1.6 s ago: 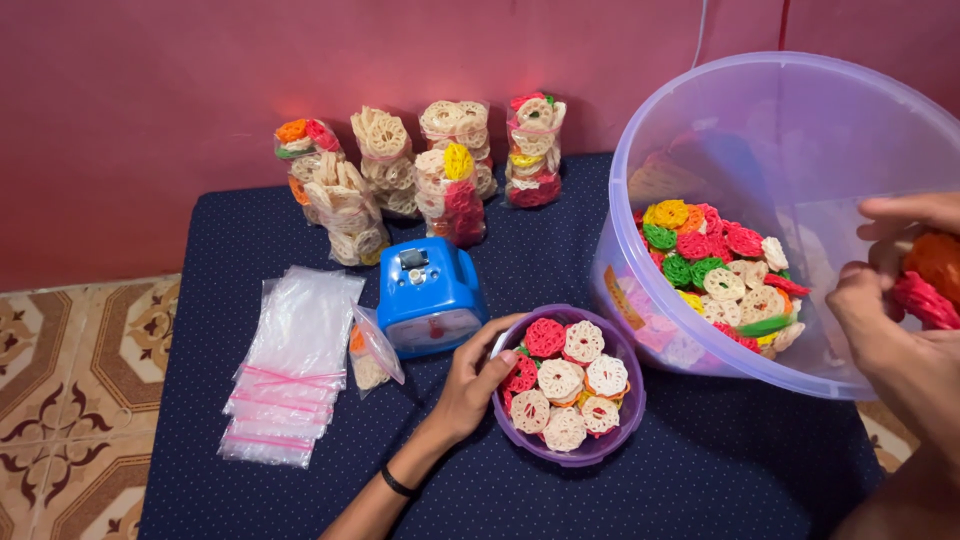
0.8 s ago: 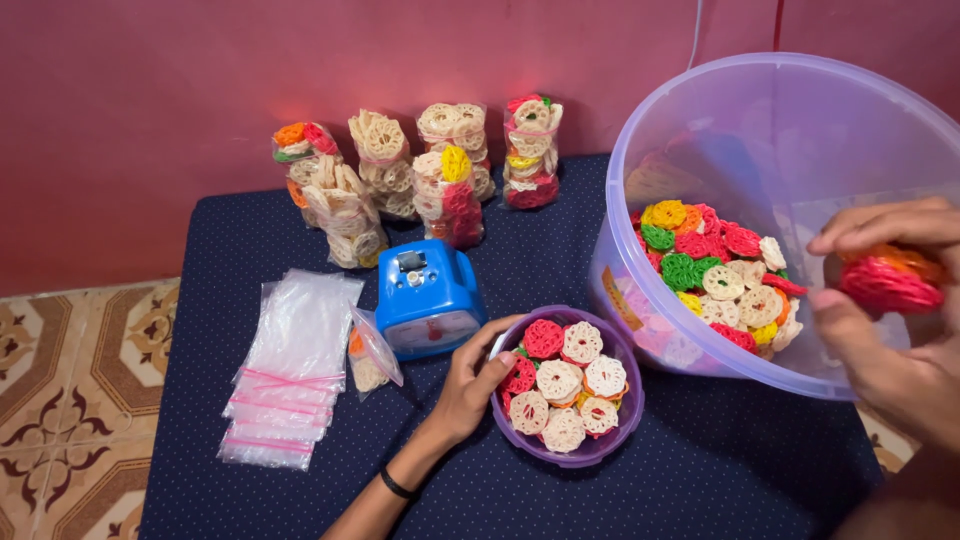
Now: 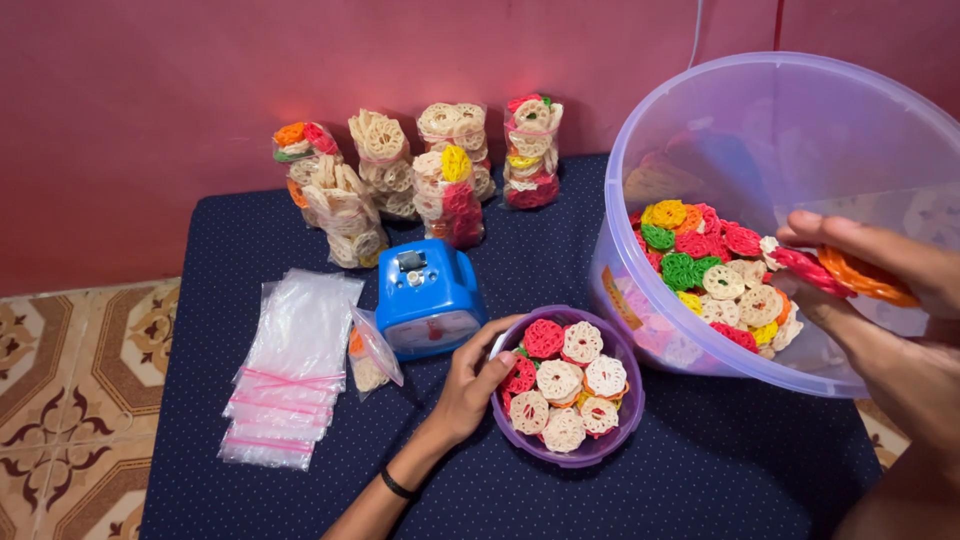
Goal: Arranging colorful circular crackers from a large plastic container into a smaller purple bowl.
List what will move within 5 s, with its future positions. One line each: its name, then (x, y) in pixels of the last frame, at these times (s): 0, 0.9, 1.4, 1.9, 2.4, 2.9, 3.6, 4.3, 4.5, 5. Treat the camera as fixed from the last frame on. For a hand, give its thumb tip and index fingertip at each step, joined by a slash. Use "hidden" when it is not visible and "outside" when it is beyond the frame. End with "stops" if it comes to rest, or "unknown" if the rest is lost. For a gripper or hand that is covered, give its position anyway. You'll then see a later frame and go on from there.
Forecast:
red lattice cracker: (811, 272) (840, 257) (875, 307) (565, 393) (524, 371) (516, 371) stops
right hand: (781, 297)/(824, 215) (815, 254)/(826, 246) (870, 338)/(880, 306) (562, 408)/(579, 395) (548, 399)/(529, 370) (553, 400)/(555, 381) (573, 402)/(578, 401) (797, 489)/(744, 442) (832, 261)/(793, 215) (675, 342)/(621, 288)

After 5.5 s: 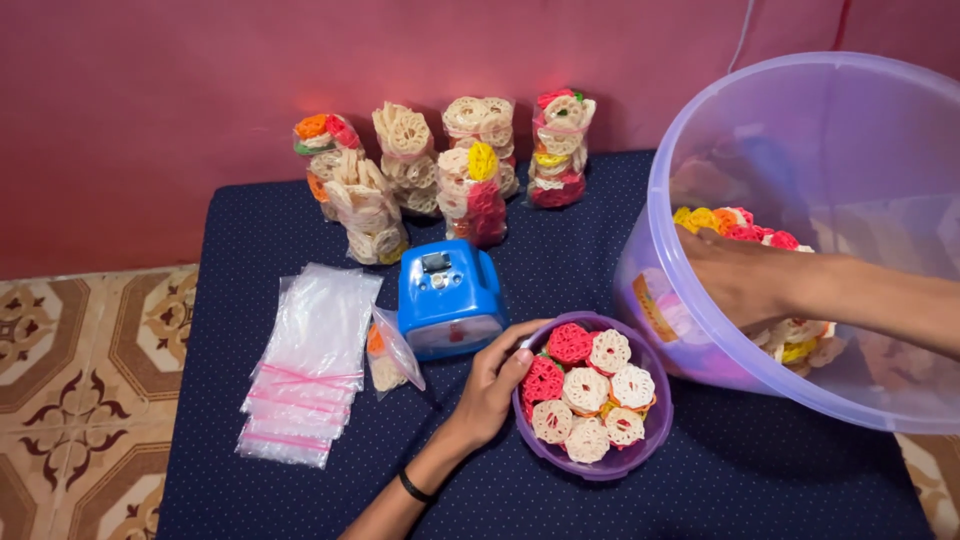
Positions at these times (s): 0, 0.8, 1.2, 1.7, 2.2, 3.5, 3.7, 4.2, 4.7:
handful of mixed-color crackers: hidden hidden hidden (879, 271) (915, 269) (909, 277) stops
red lattice cracker: hidden hidden hidden (892, 239) outside outside outside outside (953, 275)
right hand: (662, 335)/(638, 292) (682, 322)/(654, 290) (697, 314)/(670, 294) (825, 323)/(813, 239) (825, 287)/(879, 253) (825, 300)/(890, 227) (822, 297)/(879, 247) (831, 292)/(877, 279) (857, 292)/(872, 240)

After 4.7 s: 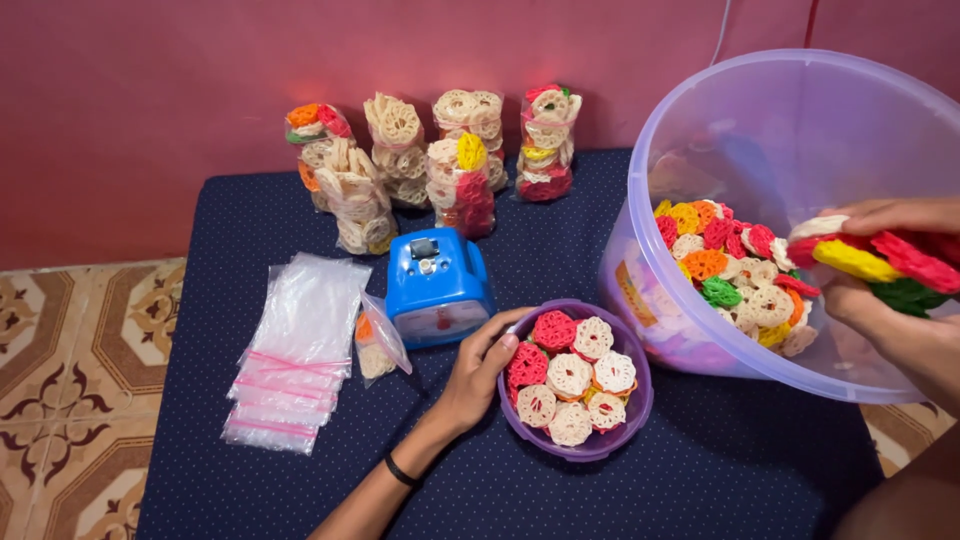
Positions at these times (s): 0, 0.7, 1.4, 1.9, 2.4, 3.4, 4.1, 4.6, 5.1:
handful of mixed-color crackers: (878, 266) (902, 280) (933, 271) (920, 252) hidden hidden hidden hidden hidden
red lattice cracker: (917, 261) (925, 268) (953, 258) outside (956, 261) (941, 276) (725, 356) (613, 398) (601, 406)
right hand: (830, 279)/(843, 229) (792, 326)/(846, 244) outside/(876, 231) (819, 251)/(853, 227) (820, 295)/(891, 230) (854, 236)/(810, 254) (802, 387)/(781, 339) (600, 432)/(592, 392) (598, 405)/(603, 413)

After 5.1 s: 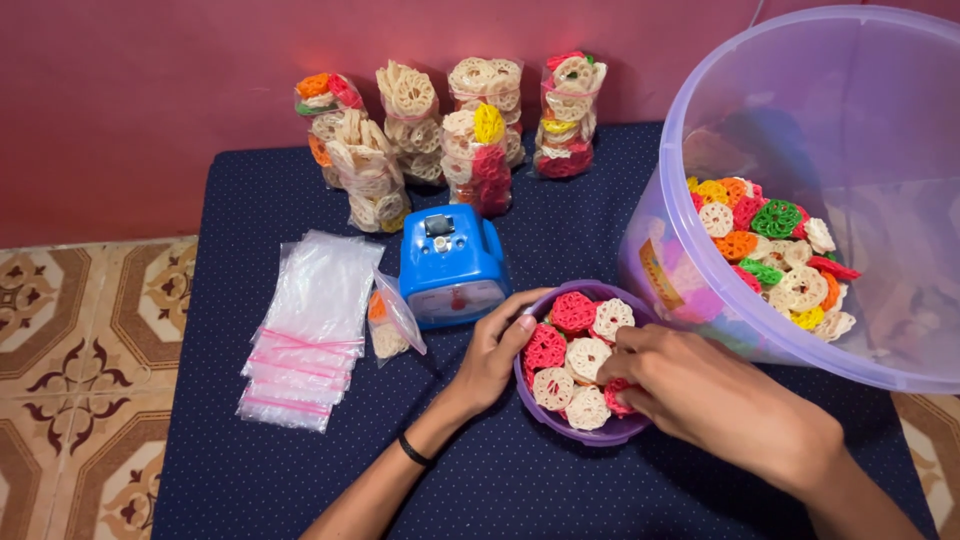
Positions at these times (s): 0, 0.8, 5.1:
right hand: (616, 395)/(621, 403) (630, 400)/(624, 399) (901, 41)/(903, 8)

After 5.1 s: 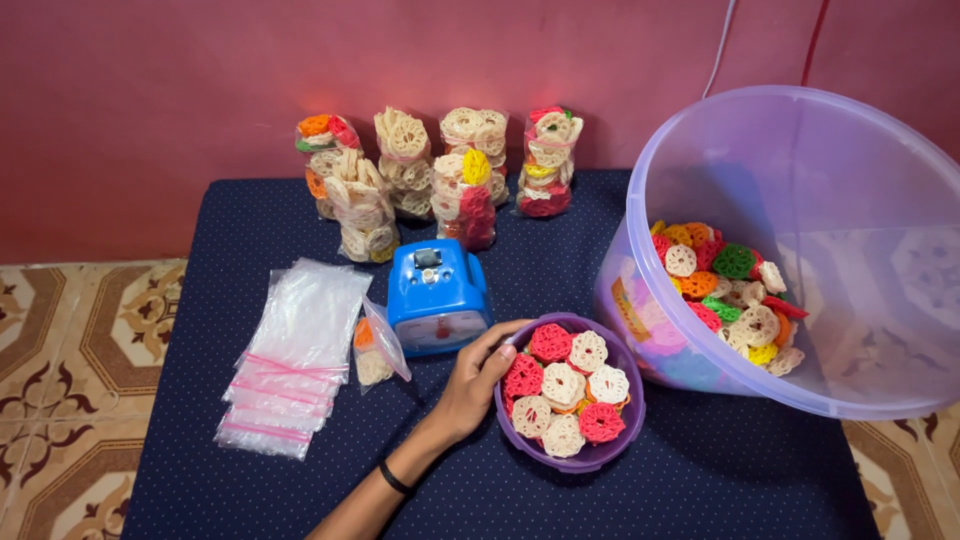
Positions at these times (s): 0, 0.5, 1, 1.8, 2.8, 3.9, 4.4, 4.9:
handful of mixed-color crackers: hidden hidden hidden hidden hidden (873, 334) (863, 342) (842, 318)

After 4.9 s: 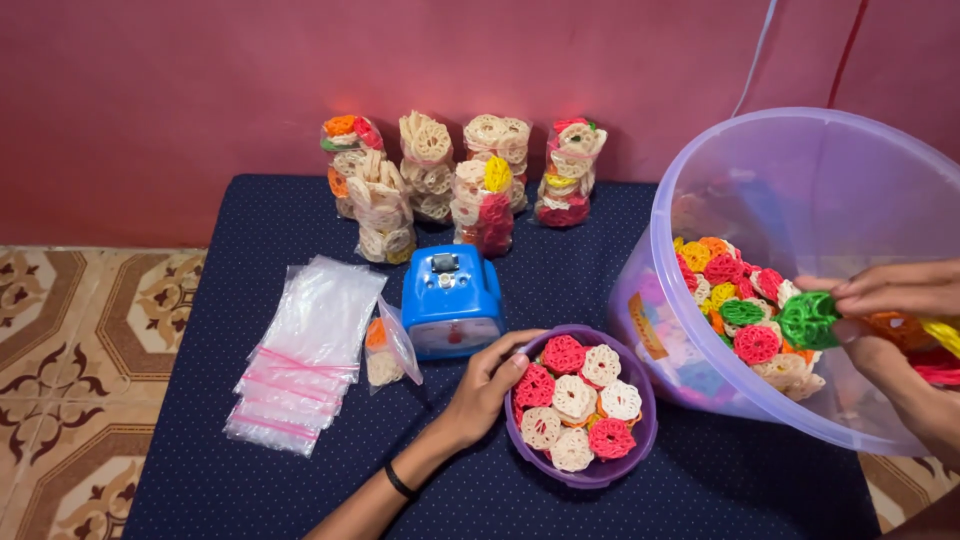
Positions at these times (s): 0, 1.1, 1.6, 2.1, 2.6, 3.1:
handful of mixed-color crackers: (870, 330) (937, 367) hidden hidden hidden hidden
orange lattice cracker: (893, 327) (894, 332) (922, 307) (748, 511) (580, 413) (577, 409)
right hand: (847, 317)/(830, 301) (814, 347)/(844, 256) (826, 346)/(902, 231) (791, 506)/(713, 455) (618, 430)/(566, 386) (587, 428)/(569, 399)

